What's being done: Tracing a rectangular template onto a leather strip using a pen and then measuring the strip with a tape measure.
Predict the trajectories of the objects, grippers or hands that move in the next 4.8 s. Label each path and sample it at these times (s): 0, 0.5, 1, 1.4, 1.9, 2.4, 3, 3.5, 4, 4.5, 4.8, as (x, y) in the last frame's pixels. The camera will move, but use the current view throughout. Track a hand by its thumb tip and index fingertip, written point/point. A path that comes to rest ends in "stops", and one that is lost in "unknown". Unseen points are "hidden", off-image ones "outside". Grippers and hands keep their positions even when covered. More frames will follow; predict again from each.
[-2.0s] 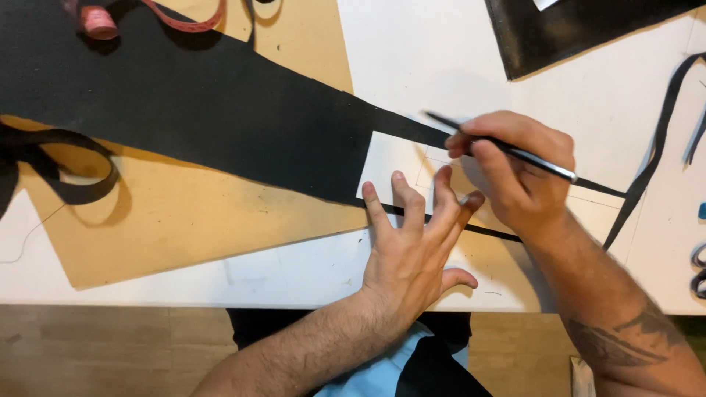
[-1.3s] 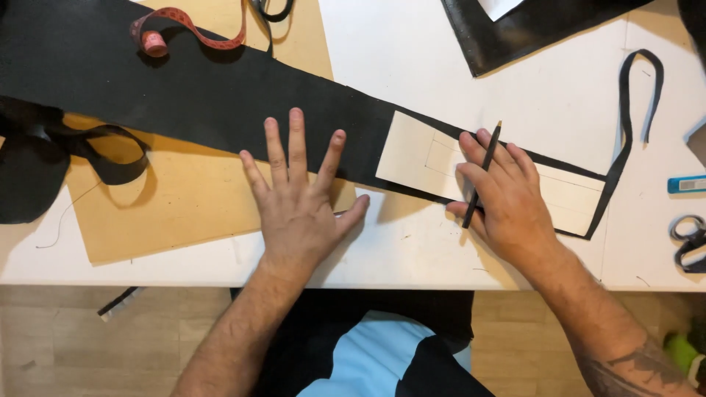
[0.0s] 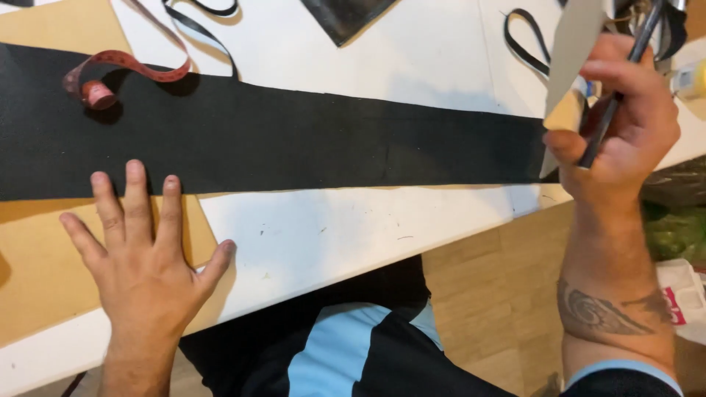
black pen: (620, 86) (318, 151) (471, 156) (475, 152) (480, 155) (509, 157) (476, 170) (472, 172) (473, 172) (413, 195) (415, 193)
white rectangular paper template: (571, 66) (324, 158) (319, 149) (309, 151) (269, 158) (284, 161) (281, 155) (271, 158) (266, 159) (267, 157) (279, 146)
long black leather strip: (237, 137) (237, 137) (237, 137) (248, 110) (244, 116) (276, 118) (272, 114) stops
left hand: (228, 240)/(172, 177) (287, 206)/(245, 110) (274, 185)/(256, 104) (274, 187)/(239, 110) (233, 191)/(196, 116) (253, 196)/(218, 125) (251, 190)/(215, 116) (233, 190)/(201, 112) (228, 189)/(197, 114) (230, 187)/(200, 112) (226, 184)/(194, 110)
right hand: (554, 143)/(590, 65) (298, 206)/(306, 152) (431, 183)/(445, 161) (440, 176)/(450, 159) (445, 173)/(455, 163) (474, 172)/(482, 165) (444, 180)/(448, 177) (442, 182)/(445, 177) (444, 183)/(446, 178) (393, 203)/(403, 194) (394, 204)/(404, 196)

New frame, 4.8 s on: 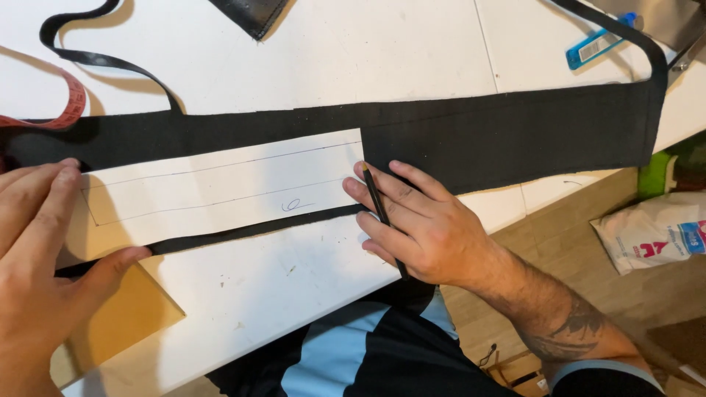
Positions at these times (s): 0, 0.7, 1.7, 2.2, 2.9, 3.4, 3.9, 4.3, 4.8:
black pen: (384, 219) (413, 205) (401, 211) (400, 207) (410, 195) (410, 202) stops
white rectangular paper template: (193, 195) (195, 196) (178, 190) (174, 185) (177, 189) (173, 193) stops
left hand: (146, 248)/(73, 168) (142, 246)/(85, 176) (334, 216)/(309, 145) (329, 185)/(312, 141) (338, 191)/(310, 148) (326, 182)/(313, 149) (344, 182)/(330, 143) (345, 184)/(331, 142) (349, 184)/(337, 170)
right hand: (358, 238)/(370, 224) (398, 210)/(383, 211) (386, 221)/(381, 212) (391, 207)/(382, 210) (393, 204)/(383, 198) (395, 211)/(382, 204) stops

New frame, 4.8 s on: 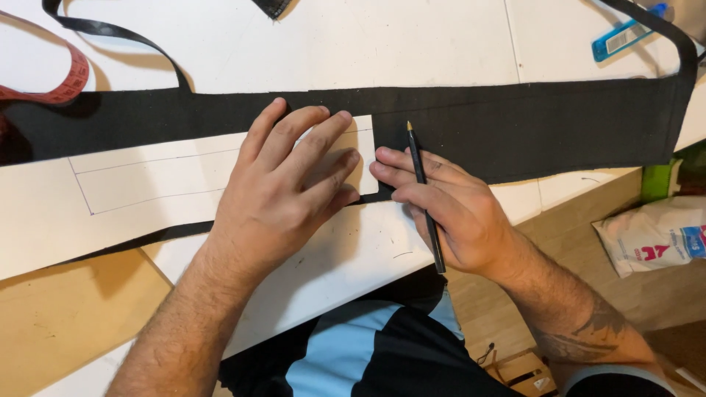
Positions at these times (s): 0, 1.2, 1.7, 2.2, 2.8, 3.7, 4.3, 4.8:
black pen: (426, 197) (417, 207) (422, 207) (425, 207) (482, 215) (460, 189) (461, 99) (451, 107)
white rectangular paper template: (179, 182) (176, 193) (163, 199) stops
left hand: (360, 178)/(349, 163) (137, 210)/(139, 197) (303, 196)/(349, 185) (317, 196)/(343, 175) (319, 201)/(351, 179) (328, 196)/(345, 180) (322, 193)/(345, 174) (312, 189)/(340, 171)
right hand: (410, 207)/(395, 201) (399, 212)/(391, 209) (401, 217)/(393, 210) (405, 215)/(395, 211) (466, 233)/(438, 178) (435, 193)/(410, 192) (432, 86)/(418, 102) (413, 99)/(401, 109)

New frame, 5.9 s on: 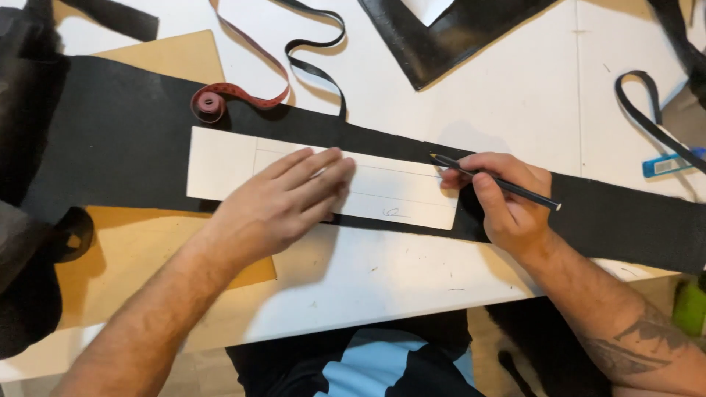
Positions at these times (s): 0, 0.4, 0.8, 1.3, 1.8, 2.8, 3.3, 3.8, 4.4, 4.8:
black pen: (494, 181) (495, 180) (494, 180) (495, 179) (494, 181) (495, 179) (558, 140) (556, 142) (505, 289) (464, 253)
left hand: (334, 212)/(347, 192) (300, 192)/(319, 180) (252, 176)/(300, 176) (285, 187)/(299, 178) (289, 193)/(308, 175) (399, 202)/(421, 205) (418, 207)/(417, 202) (421, 206)/(432, 201) (424, 219)/(435, 200) (416, 219)/(431, 183)
right hand: (475, 171)/(458, 167) (475, 169)/(458, 166) (477, 170)/(461, 163) (476, 171)/(462, 161) (480, 171)/(463, 164) (481, 172)/(465, 164) (566, 130)/(531, 129) (562, 129)/(527, 130) (468, 284)/(472, 271) (435, 253)/(446, 241)

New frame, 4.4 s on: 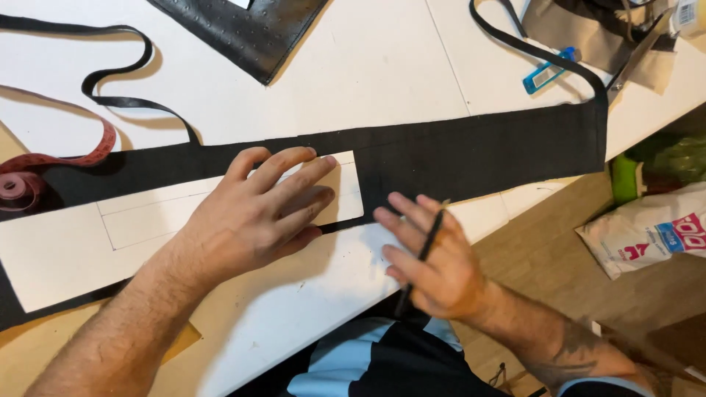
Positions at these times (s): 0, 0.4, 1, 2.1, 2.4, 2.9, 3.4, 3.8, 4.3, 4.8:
black pen: (421, 259) (376, 236) (377, 235) (395, 234) (393, 234) (439, 219) (425, 222) (425, 223) (426, 220) (428, 216)
left hand: (321, 218)/(320, 197) (313, 221)/(309, 181) (297, 221)/(287, 179) (299, 205)/(293, 201) (297, 224)/(342, 195) (300, 220)/(338, 195) (284, 218)/(344, 208) (291, 221)/(342, 207) (296, 221)/(341, 205) (294, 226)/(341, 207)
right hand: (385, 268)/(385, 253) (347, 247)/(354, 231) (347, 247)/(354, 228) (372, 245)/(368, 235) (373, 247)/(366, 234) (419, 217)/(407, 197) (404, 215)/(394, 218) (402, 215)/(393, 217) (402, 214)/(393, 216) (404, 207)/(397, 215)

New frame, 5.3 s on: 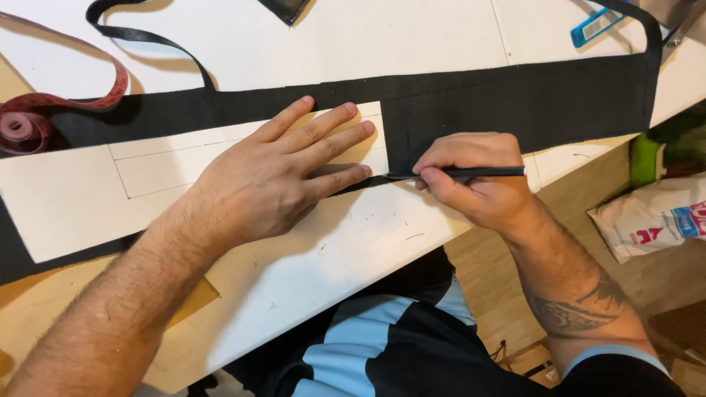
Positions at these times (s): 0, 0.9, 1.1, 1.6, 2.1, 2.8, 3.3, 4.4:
black pen: (455, 173) (456, 185) (436, 191) (399, 191) (422, 164) (451, 173) (459, 173) (379, 183)
left hand: (320, 183)/(367, 167) (325, 179)/(351, 170) (330, 183)/(351, 173) (317, 180)/(340, 174) (306, 178)/(303, 183) (228, 187)/(317, 180) (254, 196)/(326, 184) (257, 190)/(317, 189)
right hand: (421, 165)/(417, 175) (424, 176)/(426, 182) (399, 184)/(403, 188) (366, 189)/(373, 195) (397, 164)/(393, 168) (420, 170)/(418, 176) (429, 170)/(429, 175) (350, 186)/(355, 196)

